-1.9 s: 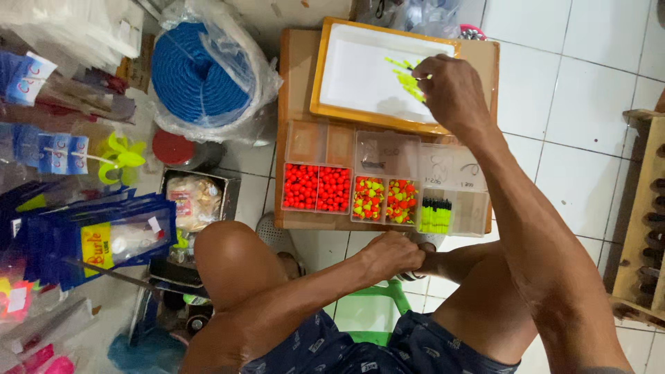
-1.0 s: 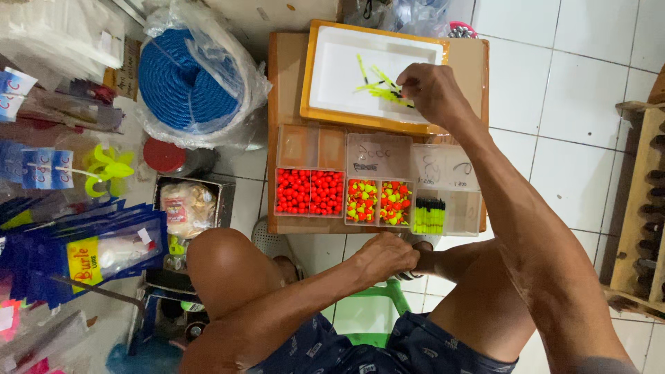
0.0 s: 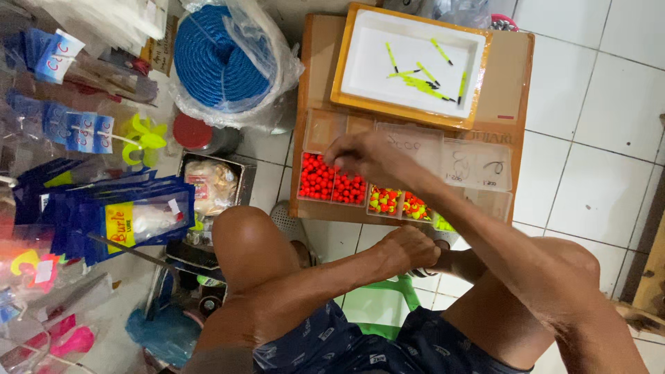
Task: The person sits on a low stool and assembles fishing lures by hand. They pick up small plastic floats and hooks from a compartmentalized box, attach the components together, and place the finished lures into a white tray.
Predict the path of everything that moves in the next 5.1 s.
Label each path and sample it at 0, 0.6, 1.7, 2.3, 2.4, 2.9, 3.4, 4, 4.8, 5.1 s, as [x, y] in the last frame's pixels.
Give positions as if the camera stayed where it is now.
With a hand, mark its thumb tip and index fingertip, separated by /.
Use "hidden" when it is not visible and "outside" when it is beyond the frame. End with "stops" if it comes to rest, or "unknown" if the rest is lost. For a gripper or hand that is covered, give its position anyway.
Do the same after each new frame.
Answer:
yellow float with black tip: hidden hidden hidden hidden hidden [457, 158] [465, 196] [460, 194] [454, 201] hidden
left hand: [427, 250]/[424, 258] [421, 250]/[423, 255] [420, 247]/[424, 252] [428, 235]/[446, 233] [430, 231]/[448, 231] [423, 263]/[439, 266] [445, 201]/[459, 203] [458, 206]/[459, 217] [456, 253]/[455, 253] [458, 257]/[461, 258]
right hand: [335, 158]/[327, 160] [404, 96]/[397, 95] [440, 78]/[436, 73] [449, 78]/[448, 76] [457, 69]/[453, 69] [478, 146]/[465, 149] [481, 184]/[471, 187] [466, 184]/[458, 177] [456, 201]/[450, 199] [460, 186]/[455, 183]

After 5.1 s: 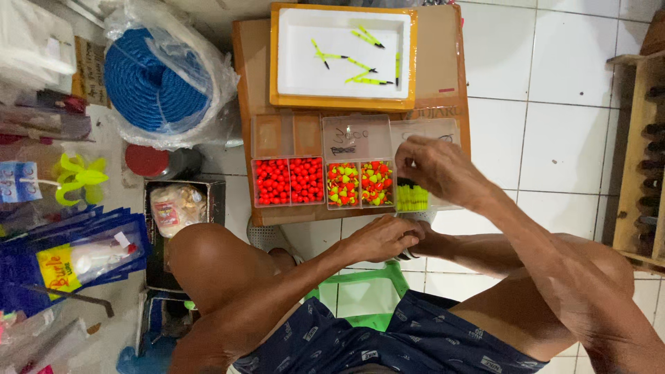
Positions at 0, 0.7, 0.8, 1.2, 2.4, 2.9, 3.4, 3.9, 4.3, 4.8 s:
yellow float with black tip: [374, 82] [374, 82] [374, 82] [367, 84] [382, 152] [377, 144] [381, 148] [415, 182] [424, 195] hidden
yellow float with black tip: [368, 81] [368, 81] [368, 81] [364, 84] [380, 154] [375, 145] [377, 149] [380, 152] [393, 163] [404, 170]
left hand: [420, 238]/[425, 238] [408, 237]/[415, 238] [410, 237]/[419, 236] [408, 237]/[417, 238] [380, 156]/[386, 155] [377, 151]/[385, 149] [379, 152]/[380, 151] [380, 157]/[384, 156] [393, 165]/[397, 163] [400, 180]/[404, 170]
right hand: [407, 168]/[402, 166] [383, 85]/[387, 83] [388, 72]/[383, 72] [387, 74]/[384, 78] [395, 143]/[382, 142] [390, 135]/[380, 133] [383, 147]/[382, 141] [420, 174]/[416, 172] [431, 183]/[431, 183] [417, 169]/[412, 164]

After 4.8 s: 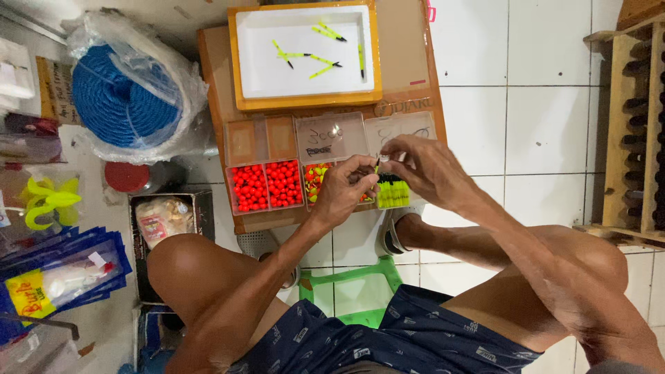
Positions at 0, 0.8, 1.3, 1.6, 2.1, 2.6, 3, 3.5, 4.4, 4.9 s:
yellow float with black tip: [377, 166] [399, 181] hidden hidden hidden hidden hidden hidden hidden hidden
yellow float with black tip: [362, 60] [362, 60] [362, 60] [362, 60] [362, 60] [362, 52] [343, 59] hidden hidden hidden
left hand: [375, 176]/[379, 165] [366, 165]/[375, 159] [367, 166]/[377, 160] [371, 172]/[381, 171] [366, 175]/[375, 173] [366, 177]/[375, 175] [367, 176]/[378, 175] [369, 178]/[380, 177] [361, 171]/[370, 171] [306, 129]/[302, 105]
right hand: [389, 164]/[384, 159] [410, 179]/[402, 174] [405, 169]/[400, 168] [383, 89]/[370, 89] [371, 79]/[358, 74] [377, 78]/[364, 77] [374, 79]/[357, 83] [360, 70]/[337, 68] [347, 69]/[343, 68] [325, 87]/[321, 89]

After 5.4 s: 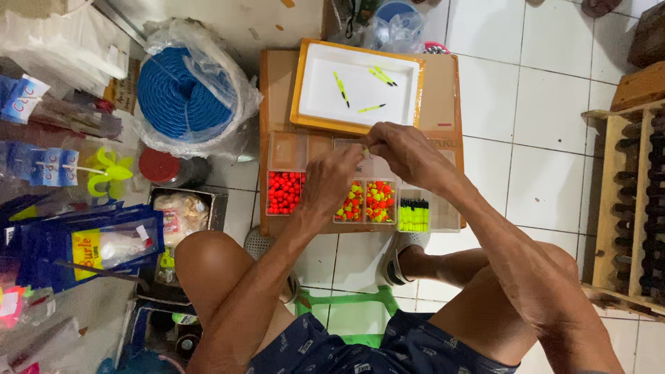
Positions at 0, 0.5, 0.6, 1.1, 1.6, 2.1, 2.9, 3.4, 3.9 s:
yellow float with black tip: hidden [374, 150] [372, 152] [375, 153] [415, 209] [411, 204] hidden hidden hidden
yellow float with black tip: hidden [362, 143] [362, 143] [372, 155] [412, 210] [405, 205] hidden hidden hidden
left hand: [362, 158]/[362, 158] [362, 152]/[369, 148] [362, 150]/[369, 147] [375, 159]/[379, 158] [376, 159]/[383, 157] [375, 163]/[383, 160] [376, 164]/[386, 161] [377, 164]/[386, 160] [386, 171]/[395, 169]
right hand: [378, 147]/[371, 146] [373, 144]/[369, 131] [373, 145]/[370, 133] [378, 152]/[378, 143] [420, 202]/[413, 201] [414, 206]/[409, 197] [415, 199]/[410, 197] [419, 208]/[418, 208] [407, 120]/[406, 119]

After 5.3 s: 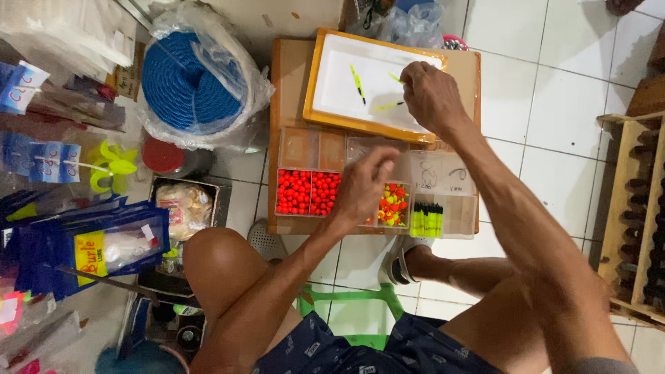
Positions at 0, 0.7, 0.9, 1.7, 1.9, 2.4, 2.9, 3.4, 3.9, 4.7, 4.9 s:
yellow float with black tip: [398, 79] [419, 184] [420, 182] [445, 218] [439, 224] [433, 222] hidden hidden hidden hidden hidden
yellow float with black tip: [396, 78] [416, 188] [417, 184] [413, 177] [418, 179] [415, 180] [417, 182] [417, 185] [428, 202] [439, 223] hidden
left hand: [389, 165]/[398, 155] [417, 193]/[420, 190] [417, 192]/[417, 189] [408, 183]/[410, 183] [416, 187]/[419, 183] [414, 189]/[419, 184] [415, 191]/[419, 186] [416, 195]/[421, 190] [423, 209]/[427, 200] [419, 203]/[429, 198] [426, 208]/[438, 204]
right hand: [410, 83]/[406, 79] [417, 193]/[423, 171] [416, 191]/[422, 173] [448, 209]/[447, 200] [442, 216]/[440, 209] [437, 214]/[435, 209] [431, 216]/[424, 205] [435, 216]/[428, 208] [435, 202]/[434, 191] [446, 220]/[444, 210] [445, 190]/[438, 184]

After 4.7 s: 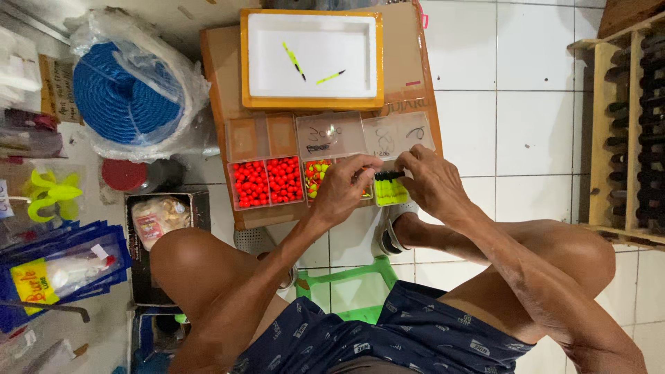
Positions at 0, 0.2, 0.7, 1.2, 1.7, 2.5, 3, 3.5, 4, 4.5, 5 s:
yellow float with black tip: [294, 59] [294, 59] [294, 59] [294, 59] [282, 63] [310, 174] [323, 176] [324, 166] [325, 172] [335, 201] [350, 207]
yellow float with black tip: [298, 68] [298, 68] [298, 68] [298, 68] [286, 65] [313, 171] [329, 165] [329, 158] [328, 165] [340, 185] hidden
yellow float with black tip: [330, 78] [330, 78] [330, 78] [330, 78] [330, 78] [330, 78] [330, 78] [327, 65] [401, 176] [389, 189] hidden
left hand: [371, 169]/[381, 162] [378, 173]/[389, 167] [373, 177]/[383, 173] [379, 176]/[386, 173] [352, 168]/[361, 170] [324, 131]/[346, 128] [327, 132]/[344, 135] [325, 133]/[338, 135] [325, 141]/[339, 141] [335, 152]/[357, 153] [355, 162]/[365, 149]
right hand: [406, 181]/[401, 171] [396, 150]/[389, 147] [327, 95]/[328, 87] [301, 63]/[302, 54] [311, 65]/[296, 60] [318, 165]/[305, 163] [342, 100]/[330, 91] [341, 60]/[341, 60] [412, 167]/[402, 170] [397, 176]/[390, 171] [361, 190]/[358, 181]

